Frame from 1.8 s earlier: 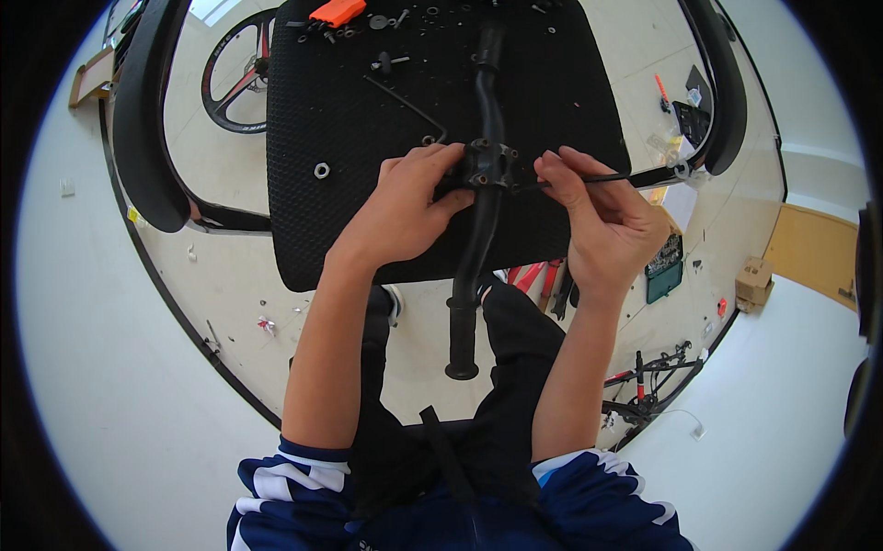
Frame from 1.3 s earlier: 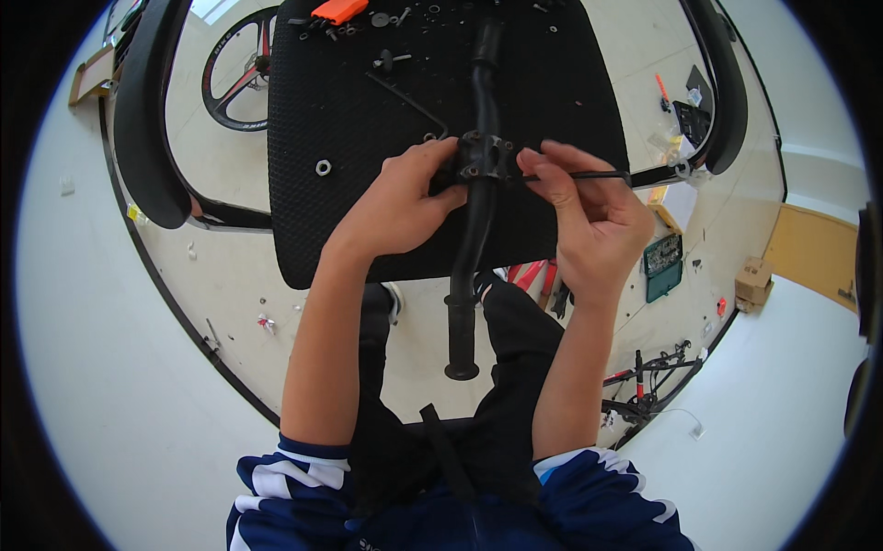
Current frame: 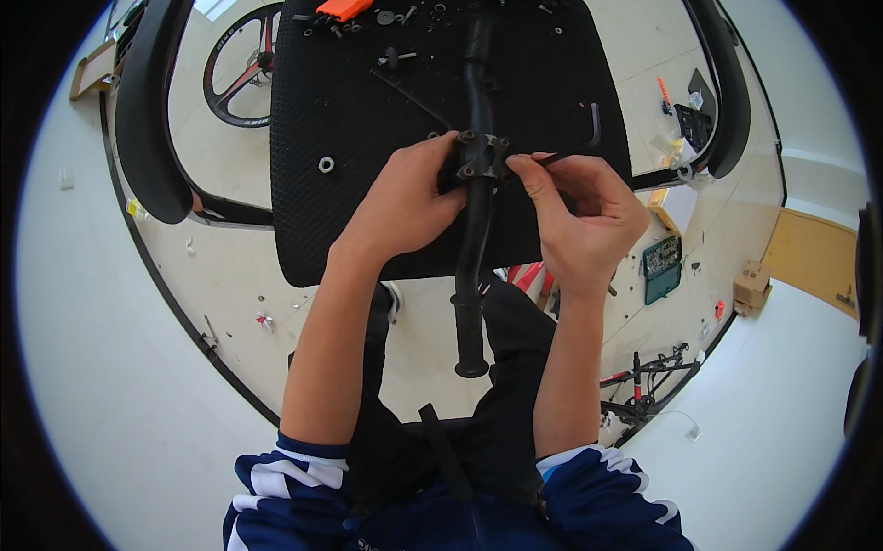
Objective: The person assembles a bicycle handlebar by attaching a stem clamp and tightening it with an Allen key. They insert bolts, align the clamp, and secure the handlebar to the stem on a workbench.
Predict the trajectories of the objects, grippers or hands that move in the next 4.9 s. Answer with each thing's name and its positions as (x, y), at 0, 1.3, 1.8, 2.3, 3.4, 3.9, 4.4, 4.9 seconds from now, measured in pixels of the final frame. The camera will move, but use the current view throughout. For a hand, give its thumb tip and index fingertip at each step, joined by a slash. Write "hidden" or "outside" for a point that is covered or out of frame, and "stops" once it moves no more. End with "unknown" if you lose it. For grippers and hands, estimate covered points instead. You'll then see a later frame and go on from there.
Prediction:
large black Allen key: (559, 156) (575, 164) (556, 155) (543, 151) (538, 147) (548, 172) (543, 167) (530, 151)
right hand: (520, 165)/(530, 155) (531, 163)/(532, 142) (531, 149)/(532, 127) (504, 152)/(512, 134) (493, 151)/(505, 130) (495, 153)/(509, 119) (504, 156)/(492, 115) (481, 156)/(489, 127)

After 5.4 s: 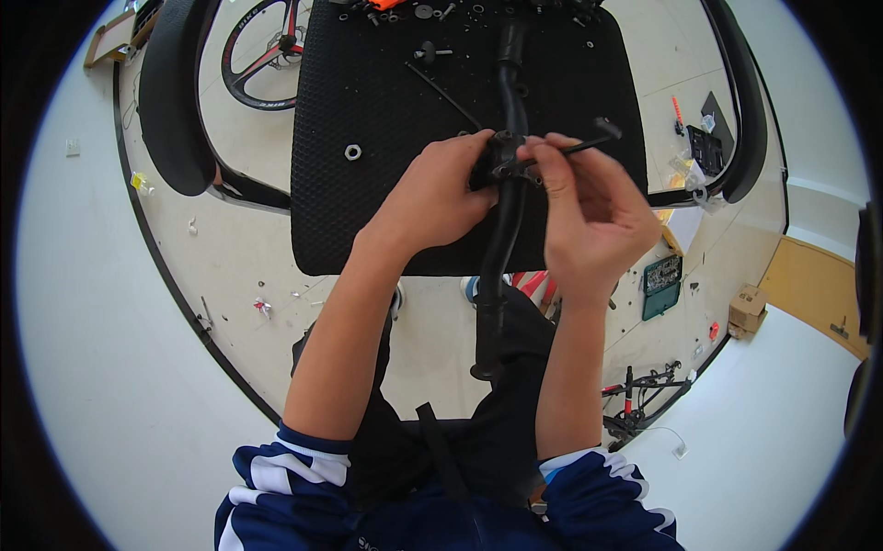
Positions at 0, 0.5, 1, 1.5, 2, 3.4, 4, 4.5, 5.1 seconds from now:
large black Allen key: (570, 149) (573, 114) (572, 116) (556, 113) (560, 120) (573, 115) (555, 104) (555, 108) (553, 121)
right hand: (546, 148)/(551, 129) (558, 108)/(560, 97) (535, 119)/(545, 105) (540, 113)/(533, 94) (531, 120)/(528, 104) (536, 127)/(532, 99) (525, 113)/(529, 82) (521, 117)/(529, 106) (522, 127)/(517, 102)

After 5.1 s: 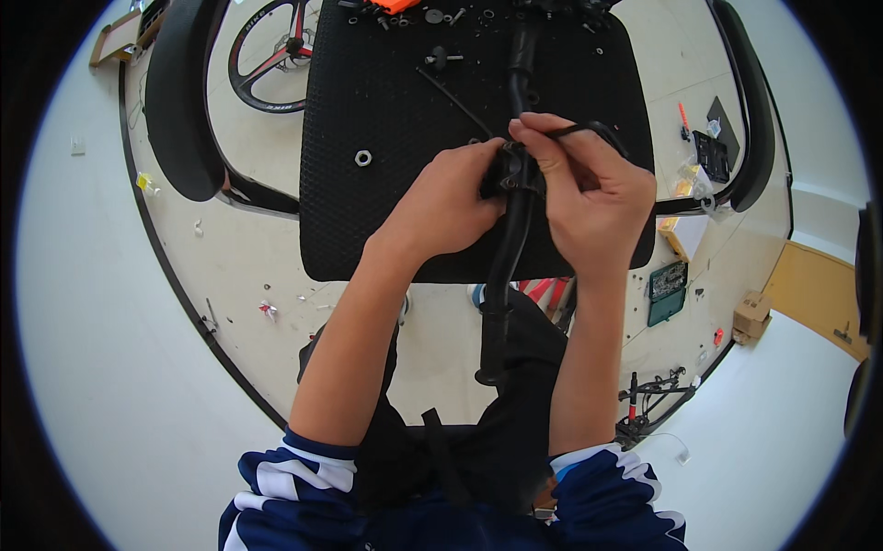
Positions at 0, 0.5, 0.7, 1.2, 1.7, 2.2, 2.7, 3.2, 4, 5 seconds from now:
black handlebar with stem clamp: (520, 176) (520, 175) (520, 171) (499, 172) (483, 169) (477, 158) (511, 158) (525, 175) (493, 151) (530, 185)
large black Allen key: (566, 131) (639, 131) (628, 123) (551, 158) (537, 165) (515, 138) (572, 173) (515, 199) (582, 159) (565, 137)
left hand: (499, 202)/(504, 170) (509, 200)/(507, 171) (510, 195)/(512, 167) (531, 195)/(511, 178) (518, 199)/(495, 182) (499, 177)/(480, 163) (500, 175)/(494, 147) (518, 194)/(520, 165) (497, 165)/(484, 147) (509, 201)/(508, 173)
right hand: (535, 136)/(530, 112) (610, 123)/(628, 102) (621, 126)/(607, 130) (556, 160)/(550, 156) (536, 170)/(533, 153) (519, 147)/(522, 132) (586, 216)/(563, 161) (514, 230)/(545, 214) (589, 185)/(616, 200) (496, 39)/(500, 39)

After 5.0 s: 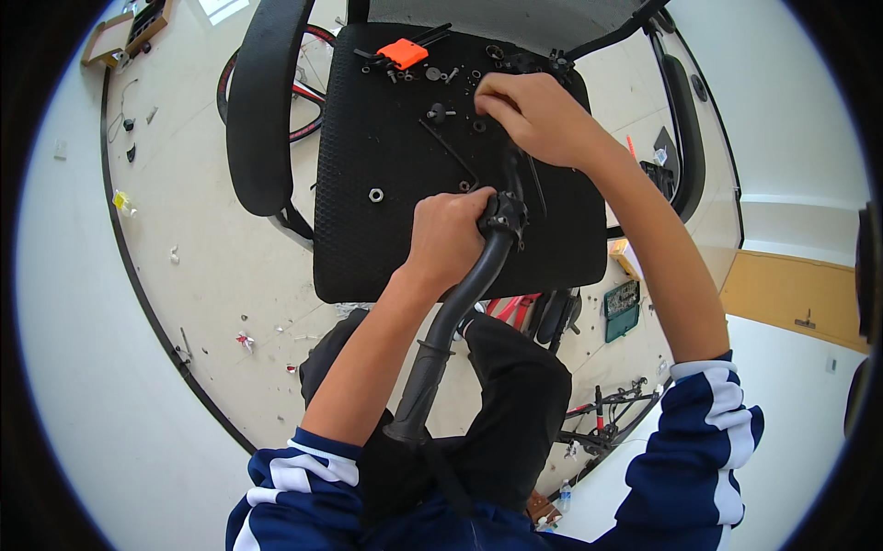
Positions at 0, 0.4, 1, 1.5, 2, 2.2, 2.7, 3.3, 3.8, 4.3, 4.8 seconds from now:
black handlebar with stem clamp: (506, 218) (460, 185) (468, 207) (462, 191) (487, 217) (486, 226) (491, 209) (495, 206) (497, 203) (489, 183) (495, 194)
large black Allen key: (535, 179) (472, 123) (500, 174) (513, 157) (531, 207) (551, 231) (529, 227) (526, 212) (528, 210) (528, 239) (511, 172)
left hand: (489, 231)/(489, 208) (484, 197)/(470, 195) (479, 225)/(462, 222) (477, 202)/(468, 197) (502, 233)/(492, 220) (505, 249)/(493, 237) (494, 225)/(486, 211) (503, 221)/(491, 213) (507, 219)/(497, 211) (487, 204)/(477, 188) (486, 208)/(478, 186)
right hand: (487, 101)/(488, 99) (557, 121)/(536, 71) (506, 161)/(488, 127) (518, 166)/(517, 138) (552, 208)/(542, 192) (573, 224)/(559, 207) (530, 238)/(525, 220) (530, 220)/(524, 200) (526, 212)/(523, 194) (525, 316)/(517, 274) (462, 101)/(484, 119)

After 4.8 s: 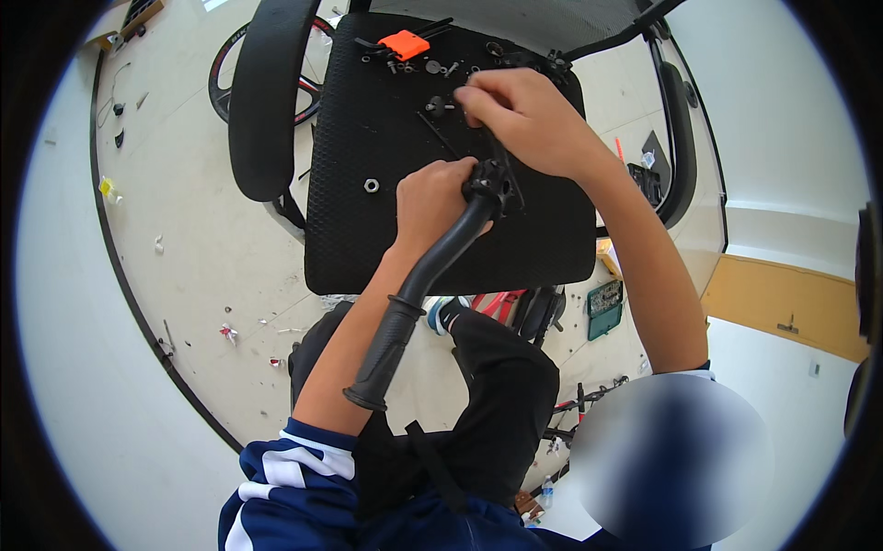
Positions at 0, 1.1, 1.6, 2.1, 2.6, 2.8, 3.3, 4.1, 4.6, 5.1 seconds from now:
black handlebar with stem clamp: (488, 190) (455, 177) (456, 189) (449, 190) (447, 182) (449, 181) (445, 178) (453, 178) stops
large black Allen key: (509, 169) hidden (474, 160) (491, 203) (496, 199) (492, 199) (530, 174) (496, 138) (496, 149) (500, 158)
left hand: (479, 205)/(472, 182) (460, 184)/(443, 187) (458, 198)/(451, 186) (450, 201)/(441, 189) (453, 191)/(445, 183) (457, 190)/(448, 185) (461, 182)/(450, 183) (461, 183)/(457, 176) stops
right hand: (464, 96)/(484, 115) (421, 290)/(444, 267) (450, 107)/(459, 104) (519, 176)/(509, 191) (536, 179)/(518, 190) (533, 182)/(512, 194) (563, 160)/(539, 167) (526, 122)/(504, 131) (533, 139)/(509, 146) (531, 153)/(510, 154)

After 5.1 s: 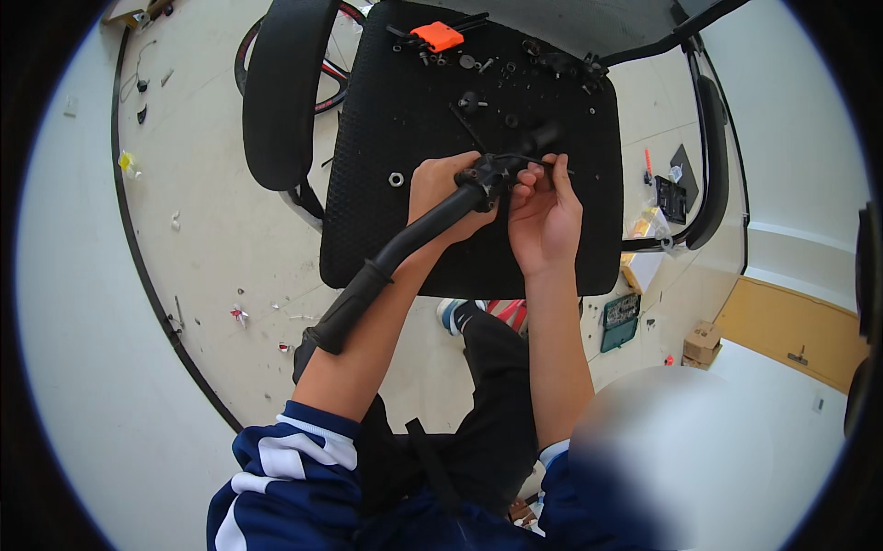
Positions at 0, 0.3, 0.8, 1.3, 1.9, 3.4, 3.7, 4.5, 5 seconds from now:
black handlebar with stem clamp: (483, 182) (488, 178) (484, 175) (488, 176) (485, 178) (497, 190) (504, 193) (510, 182) (529, 183)
large black Allen key: (535, 161) (536, 154) (500, 200) (493, 182) hidden (537, 158) (537, 162) (549, 182) hidden
left hand: (489, 189)/(483, 178) (492, 188)/(485, 182) (496, 185)/(485, 183) (497, 180)/(482, 188) (497, 177)/(488, 174) (498, 192)/(486, 183) (502, 195)/(489, 185) (511, 192)/(501, 182) (523, 192)/(509, 178)
right hand: (567, 159)/(546, 159) (552, 161)/(555, 158) (478, 241)/(485, 221) (497, 240)/(492, 230) (387, 112)/(411, 110) (559, 99)/(579, 137) (540, 91)/(569, 122) (572, 121)/(591, 146) (555, 91)/(589, 124)

